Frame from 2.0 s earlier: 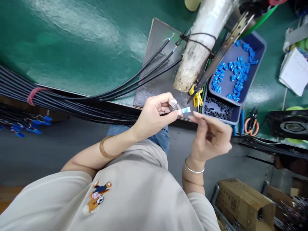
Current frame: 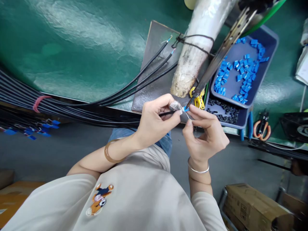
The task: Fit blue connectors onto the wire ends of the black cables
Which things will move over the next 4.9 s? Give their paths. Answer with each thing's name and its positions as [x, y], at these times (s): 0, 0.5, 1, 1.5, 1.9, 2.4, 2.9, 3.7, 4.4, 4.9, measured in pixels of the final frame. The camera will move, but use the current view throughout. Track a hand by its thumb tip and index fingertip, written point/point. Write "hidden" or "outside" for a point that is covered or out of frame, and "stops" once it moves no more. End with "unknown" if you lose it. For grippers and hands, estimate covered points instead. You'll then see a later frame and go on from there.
blue connector: [186, 109] [187, 108] [185, 109] [186, 111] [186, 110] [189, 109] [189, 113] [185, 123] [184, 125] [188, 119]
thin silver solder wire: [187, 116] [187, 114] [187, 115] [188, 117] [188, 114] [187, 113] [187, 113] [188, 114] [192, 110] [198, 123]
left hand: [180, 113]/[175, 116] [181, 113]/[176, 114] [179, 114]/[175, 116] [178, 117]/[175, 118] [179, 114]/[177, 118] [180, 112]/[178, 117] [180, 117]/[179, 120] [180, 127]/[178, 130] [179, 126]/[176, 131] [181, 120]/[179, 125]
right hand: [187, 121]/[189, 125] [187, 119]/[189, 121] [186, 121]/[188, 124] [186, 121]/[188, 123] [187, 119]/[188, 120] [187, 118]/[189, 120] [191, 118]/[193, 118] [188, 122]/[193, 124] [186, 126]/[185, 128] [207, 127]/[216, 122]

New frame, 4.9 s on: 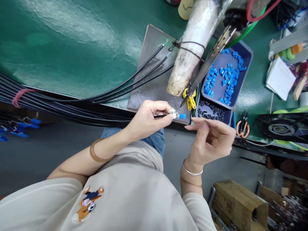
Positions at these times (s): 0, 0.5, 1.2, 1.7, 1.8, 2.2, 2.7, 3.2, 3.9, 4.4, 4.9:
black cable: [120, 121] [121, 121] [120, 121] [121, 120] [122, 120] [122, 118] [122, 118] [123, 117] [122, 117] [94, 119] hidden
black cable: [131, 90] [131, 90] [131, 90] [131, 90] [131, 90] [131, 90] [131, 90] [131, 90] [131, 90] [131, 90] [88, 105]
blue connector: [182, 116] [180, 115] [179, 116] [180, 113] [182, 111] [183, 108] [182, 110] [183, 109] [181, 112] [176, 127] hidden
thin silver solder wire: [191, 120] [185, 119] hidden hidden hidden [181, 111] hidden hidden hidden [201, 130] [231, 128]
left hand: [176, 117]/[174, 122] [176, 117]/[173, 121] [174, 116]/[174, 119] [175, 114]/[175, 116] [176, 112]/[177, 115] [177, 108]/[177, 113] [176, 110]/[177, 113] [176, 109]/[178, 112] [175, 114]/[176, 116] [162, 129]/[163, 130] [145, 73]/[141, 73]
right hand: [199, 124]/[207, 118] [183, 123]/[186, 122] [182, 118]/[182, 119] [182, 118]/[183, 119] [182, 118]/[183, 120] [182, 114]/[183, 116] [182, 117]/[183, 118] [181, 115]/[182, 116] [180, 116]/[182, 118] [213, 118]/[217, 122] [235, 143]/[234, 138]

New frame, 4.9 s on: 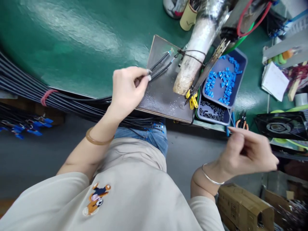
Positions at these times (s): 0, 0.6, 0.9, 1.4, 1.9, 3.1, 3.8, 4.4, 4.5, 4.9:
black cable: [103, 103] [120, 120] [118, 121] [120, 118] [127, 115] [132, 117] [131, 116] [133, 116] stops
blue connector: hidden hidden hidden [224, 90] [193, 119] [187, 112] [186, 114] [188, 110] [186, 109] [186, 108]
thin silver solder wire: [231, 122] [234, 85] [230, 79] [222, 80] [201, 109] [198, 106] [194, 106] [191, 115] [188, 115] [185, 114]
left hand: [154, 75]/[150, 76] [179, 128]/[177, 128] [176, 114]/[170, 115] [180, 117]/[176, 116] [182, 121]/[177, 123] [181, 116]/[175, 119] [182, 113]/[178, 115] [180, 115]/[177, 116] [180, 114]/[178, 116] [181, 109]/[179, 113]
right hand: [235, 135]/[234, 131] [234, 105]/[236, 100] [234, 87]/[239, 88] [225, 88]/[229, 88] [196, 119]/[199, 123] [187, 119]/[189, 118] [189, 119]/[191, 120] [190, 120]/[192, 119] [188, 118]/[190, 119] [185, 117]/[186, 118]

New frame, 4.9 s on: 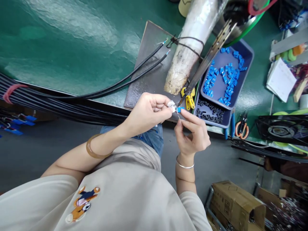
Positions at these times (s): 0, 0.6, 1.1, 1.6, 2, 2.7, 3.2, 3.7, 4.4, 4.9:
blue connector: [179, 110] [180, 107] [181, 108] [180, 109] [180, 111] [172, 116] [170, 116] [170, 115] [170, 115] [172, 119]
thin silver solder wire: [179, 116] [180, 112] [181, 112] [187, 110] [191, 111] [168, 127] [165, 128] [165, 126] [165, 127] [199, 115]
left hand: [174, 110]/[171, 116] [175, 108]/[174, 111] [175, 111]/[172, 114] [174, 110]/[170, 116] [174, 112]/[168, 118] [175, 120]/[174, 121] [175, 121]/[170, 122] [176, 121]/[171, 123] [175, 120]/[170, 123] [174, 119]/[169, 123]
right hand: [178, 120]/[179, 122] [179, 116]/[179, 118] [180, 116]/[180, 119] [189, 116]/[191, 116] [198, 120]/[206, 121] [170, 131]/[171, 135] [166, 131]/[166, 136] [165, 130]/[166, 134] [166, 130]/[166, 134] [190, 131]/[186, 130]

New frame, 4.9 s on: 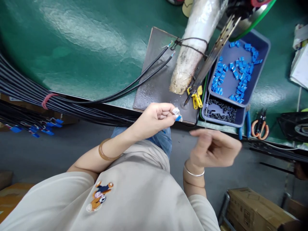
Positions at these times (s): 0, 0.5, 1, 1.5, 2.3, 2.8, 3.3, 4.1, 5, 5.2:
black cable: [124, 119] [126, 119] [127, 117] [126, 116] [114, 118] [124, 119] [114, 120] [122, 121] [123, 119] [122, 119]
blue connector: [178, 118] [185, 114] [187, 106] [188, 105] [189, 113] [189, 113] [189, 113] hidden hidden hidden
blue connector: hidden hidden hidden hidden hidden hidden [260, 80] [186, 114] [188, 106] [188, 106]
thin silver solder wire: [206, 114] [185, 111] hidden hidden [219, 108] [248, 85] [257, 69] hidden [186, 112] [186, 112]
left hand: [180, 118]/[176, 122] [179, 114]/[175, 118] [181, 105]/[175, 112] [182, 105]/[173, 111] [177, 133]/[172, 135] [180, 129]/[174, 132] [180, 117]/[172, 119] [184, 117]/[178, 118] [184, 106]/[180, 111] [184, 106]/[178, 113]
right hand: [197, 130]/[193, 129] [188, 117]/[186, 112] [188, 108]/[188, 103] [189, 109]/[190, 103] [212, 126]/[210, 120] [250, 91]/[250, 93] [257, 84]/[260, 88] [190, 123]/[189, 122] [186, 119]/[183, 120] [186, 118]/[182, 120]

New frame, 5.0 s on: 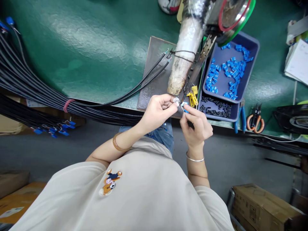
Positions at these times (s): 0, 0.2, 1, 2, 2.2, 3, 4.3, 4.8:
left hand: [181, 105]/[177, 109] [180, 104]/[175, 111] [177, 112]/[174, 114] [176, 110]/[172, 115] [177, 107]/[172, 113] [177, 106]/[175, 110] [178, 108]/[175, 112] [177, 106]/[172, 111]
right hand: [183, 115]/[180, 116] [183, 115]/[179, 116] [187, 117]/[188, 118] [183, 115]/[184, 115] [183, 116]/[183, 116] [183, 115]/[182, 115] [182, 114]/[182, 114] [183, 113]/[182, 112]

